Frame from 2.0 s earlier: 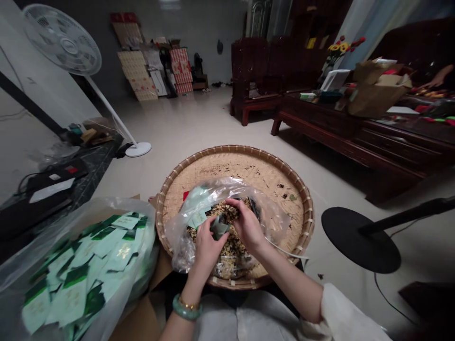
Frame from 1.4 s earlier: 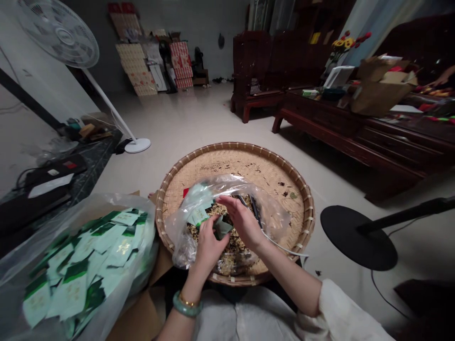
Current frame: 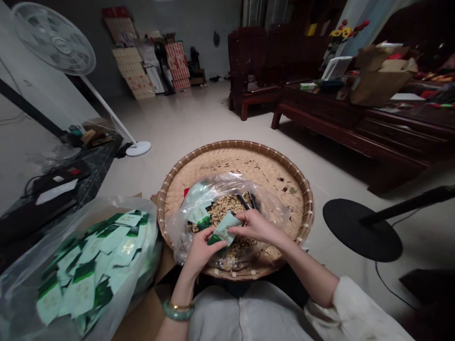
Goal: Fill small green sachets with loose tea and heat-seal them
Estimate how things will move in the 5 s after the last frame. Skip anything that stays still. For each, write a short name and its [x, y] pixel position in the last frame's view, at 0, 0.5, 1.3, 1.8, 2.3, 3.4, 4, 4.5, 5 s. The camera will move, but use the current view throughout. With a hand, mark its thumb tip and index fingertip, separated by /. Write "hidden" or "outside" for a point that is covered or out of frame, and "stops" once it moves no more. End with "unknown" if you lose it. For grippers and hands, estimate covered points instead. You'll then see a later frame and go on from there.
green tea sachet: [225, 230] [226, 239] [226, 239] [224, 243] [225, 237] [222, 245] stops
black handheld heat sealer: [248, 203] [248, 203] [248, 203] [248, 203] [248, 203] [230, 221] stops
left hand: [227, 244]/[225, 231] [228, 232]/[228, 233] [225, 228]/[221, 229] [225, 228]/[224, 225] [232, 232]/[231, 228] [231, 235]/[228, 231] [223, 227]/[227, 235] stops
right hand: [229, 232]/[234, 235] [229, 229]/[233, 229] [228, 223]/[230, 226] [226, 228]/[233, 232] [230, 218]/[231, 220] [235, 229]/[230, 222] [235, 225]/[239, 234] [233, 226]/[234, 232] [235, 227]/[236, 232]

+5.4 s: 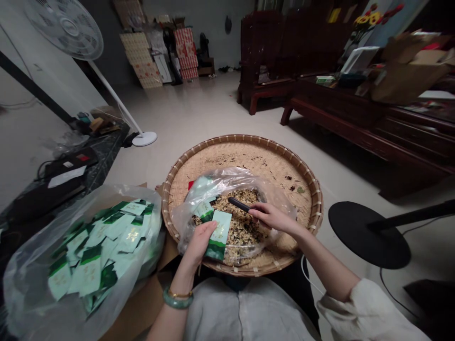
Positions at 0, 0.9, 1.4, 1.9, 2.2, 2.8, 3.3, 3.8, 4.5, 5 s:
green tea sachet: [218, 236] [186, 229] [81, 269] hidden hidden hidden hidden hidden hidden hidden
green tea sachet: hidden hidden hidden [227, 229] [227, 233] [224, 230] [228, 230] [227, 228] [211, 224] [202, 220]
black handheld heat sealer: [244, 207] [255, 210] stops
left hand: [221, 222]/[225, 230] [174, 222]/[187, 216] [201, 226]/[200, 213] [227, 227]/[220, 239] [225, 231]/[221, 242] [222, 230]/[224, 231] [220, 231]/[223, 221] [225, 238]/[226, 215] [211, 232]/[208, 215] [205, 228]/[198, 213]
right hand: [247, 212]/[247, 216] [230, 199]/[224, 210] [207, 210]/[207, 210] [231, 219]/[224, 202] [229, 219]/[221, 213] [234, 222]/[229, 222] [229, 232]/[230, 239] [229, 228]/[225, 235] [253, 235]/[241, 216] [235, 227]/[228, 212]

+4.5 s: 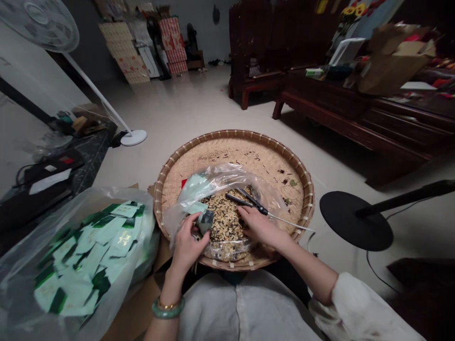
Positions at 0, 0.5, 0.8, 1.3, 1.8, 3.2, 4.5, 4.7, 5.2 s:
green tea sachet: [205, 223] [196, 220] [195, 221] [198, 222] [211, 219] [200, 216] [197, 218] [197, 219] [208, 217]
left hand: [205, 231]/[201, 214] [199, 227]/[191, 213] [199, 227]/[192, 213] [202, 228]/[196, 213] [212, 227]/[209, 212] [205, 221]/[197, 207] [199, 223]/[194, 210] [200, 223]/[195, 209] [209, 223]/[207, 207]
right hand: [247, 231]/[235, 212] [229, 224]/[221, 209] [224, 232]/[215, 210] [225, 226]/[218, 223] [237, 197]/[230, 199] [227, 202]/[221, 201] [216, 218]/[212, 218] [223, 215]/[219, 215] [218, 210]/[210, 209]

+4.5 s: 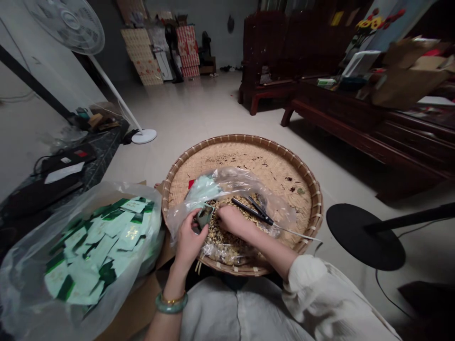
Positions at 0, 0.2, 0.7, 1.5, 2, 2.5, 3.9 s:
green tea sachet: [203, 218] [204, 219] [214, 218] [214, 218] [219, 225] [225, 229] [216, 230]
left hand: [205, 223]/[201, 210] [207, 224]/[202, 209] [216, 224]/[214, 207] [214, 226]/[210, 208] [222, 232]/[219, 211] [227, 235]/[224, 225] [219, 235]/[217, 219]
right hand: [222, 220]/[218, 220] [229, 217]/[225, 217] [226, 211]/[219, 210] [229, 217]/[225, 209] [229, 227]/[223, 230] [235, 214]/[230, 225] [240, 217]/[236, 220]

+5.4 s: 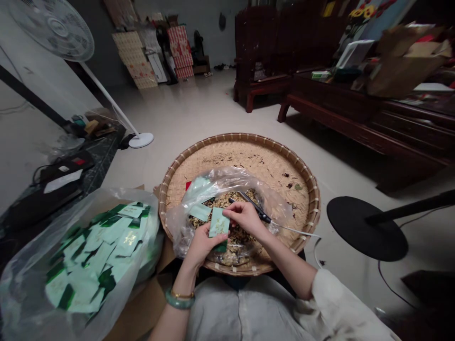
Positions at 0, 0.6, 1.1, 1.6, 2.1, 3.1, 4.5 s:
green tea sachet: [219, 229] [219, 235] [218, 231] [216, 235] [220, 242] [221, 238] [223, 244]
black handheld heat sealer: [253, 207] [253, 207] [244, 204] [240, 205] [229, 219] [233, 213] [244, 209]
left hand: [230, 236]/[226, 228] [219, 222]/[222, 224] [220, 222]/[221, 218] [227, 229]/[221, 223] [228, 228]/[226, 230] [223, 223]/[225, 234] [225, 229]/[225, 242]
right hand: [222, 212]/[225, 214] [219, 219]/[224, 220] [250, 211]/[247, 196] [239, 212]/[235, 205] [230, 225]/[228, 224] [236, 215]/[239, 224] [228, 215]/[227, 210]

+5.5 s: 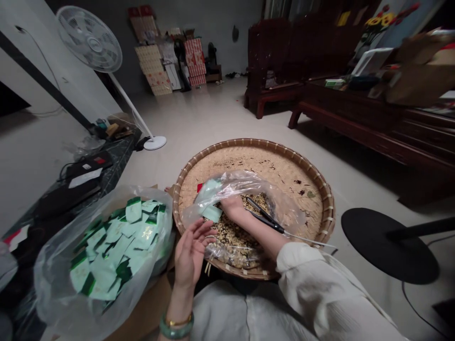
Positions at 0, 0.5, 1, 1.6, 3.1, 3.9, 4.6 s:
green tea sachet: hidden [225, 204] [237, 239] [237, 244] [234, 233] stops
left hand: [194, 231]/[202, 221] [213, 225]/[213, 217] [239, 236]/[235, 243] [241, 241]/[238, 246] [228, 232]/[228, 232] [217, 227]/[221, 225] [227, 240]/[232, 224]
right hand: [220, 201]/[219, 199] [235, 201]/[232, 202] [240, 232]/[234, 214] [239, 230]/[233, 219] [243, 231]/[245, 236] [240, 232]/[238, 241] [240, 236]/[234, 230]

